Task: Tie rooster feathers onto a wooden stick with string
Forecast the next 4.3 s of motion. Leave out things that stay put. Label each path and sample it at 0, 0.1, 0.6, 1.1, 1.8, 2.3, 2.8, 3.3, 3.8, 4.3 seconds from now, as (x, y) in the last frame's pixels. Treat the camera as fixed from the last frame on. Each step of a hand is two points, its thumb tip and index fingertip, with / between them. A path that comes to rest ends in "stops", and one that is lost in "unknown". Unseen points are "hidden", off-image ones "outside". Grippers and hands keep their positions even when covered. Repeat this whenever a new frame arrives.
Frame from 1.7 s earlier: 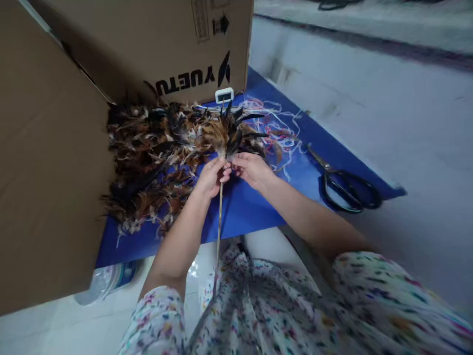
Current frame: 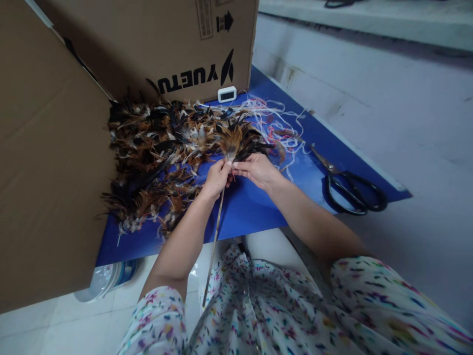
right hand: (228, 166)/(235, 162) (227, 166)/(235, 163) (228, 164)/(237, 164) (228, 165)/(236, 164) (222, 154)/(233, 161) (226, 154)/(235, 164) (228, 156)/(235, 165) (227, 158)/(234, 164) stops

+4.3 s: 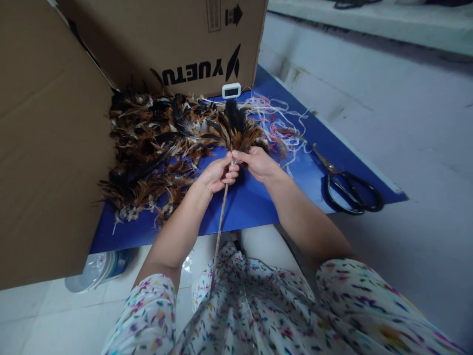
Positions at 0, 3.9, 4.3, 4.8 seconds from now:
right hand: (230, 154)/(235, 157) (139, 183)/(132, 186) (117, 208)/(121, 214) (107, 191)/(106, 193)

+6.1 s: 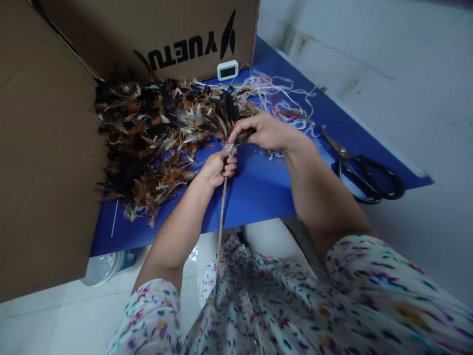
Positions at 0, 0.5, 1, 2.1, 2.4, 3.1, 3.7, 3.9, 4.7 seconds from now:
wooden stick with feather bunch: (228, 162) (229, 161) (229, 161) (231, 157) (221, 152) (224, 151) (227, 152) stops
long black feather tuft: (242, 138) (241, 141) (237, 143) (235, 130) hidden hidden hidden hidden hidden
left hand: (232, 148)/(233, 153) (234, 150)/(234, 155) (231, 148)/(234, 154) (234, 148)/(232, 152) (224, 141)/(224, 146) (229, 140)/(227, 148) (232, 141)/(233, 147) (222, 137)/(235, 143) (216, 135)/(239, 145)
right hand: (236, 143)/(230, 145) (243, 141)/(229, 148) (242, 142)/(227, 148) (237, 131)/(225, 123) (245, 106)/(243, 107) (208, 134)/(218, 147) (215, 130)/(212, 147) (216, 126)/(219, 143) unknown

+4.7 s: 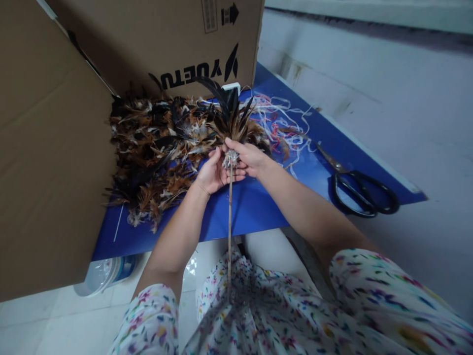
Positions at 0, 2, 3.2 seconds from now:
left hand: (219, 148)/(240, 157) (240, 154)/(241, 162) (239, 158)/(242, 163)

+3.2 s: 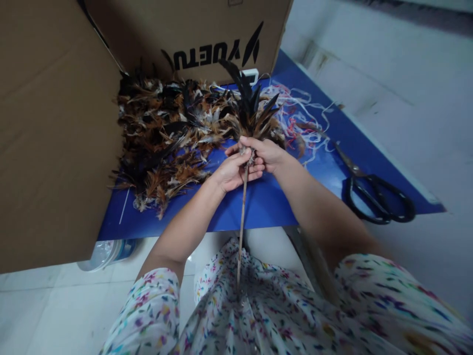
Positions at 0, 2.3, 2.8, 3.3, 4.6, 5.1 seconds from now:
golden brown feather tuft: hidden hidden (166, 183) (158, 159) (249, 138) (250, 137)
right hand: (236, 138)/(231, 153) (163, 164)/(152, 157) (174, 200)/(175, 195) (168, 174)/(167, 170) (245, 150)/(246, 149) (244, 151)/(248, 149)

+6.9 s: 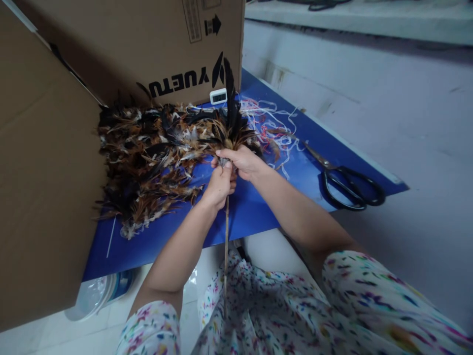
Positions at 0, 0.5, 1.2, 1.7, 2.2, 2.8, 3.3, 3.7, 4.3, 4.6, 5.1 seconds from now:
wooden stick with feather bunch: (228, 168) (231, 169) (233, 172) (232, 171) (232, 171) (228, 171) (228, 172) (229, 173) (229, 174) (228, 172) (233, 179)
tan and dark feather tuft: hidden hidden hidden hidden hidden hidden hidden (195, 191) (191, 150) (239, 130) (236, 152)
left hand: (233, 161)/(230, 171) (224, 156)/(238, 165) (233, 160)/(243, 167) (240, 163)/(238, 170) (240, 164)/(242, 172) (237, 162)/(232, 169) unknown
right hand: (215, 153)/(216, 159) (220, 149)/(224, 159) (222, 152)/(218, 163) (221, 154)/(220, 162) (221, 154)/(220, 163) (250, 130)/(250, 129) (196, 193)/(190, 196) (199, 189)/(197, 192) (190, 158)/(192, 151) (230, 139)/(237, 141) (230, 161)/(240, 163)

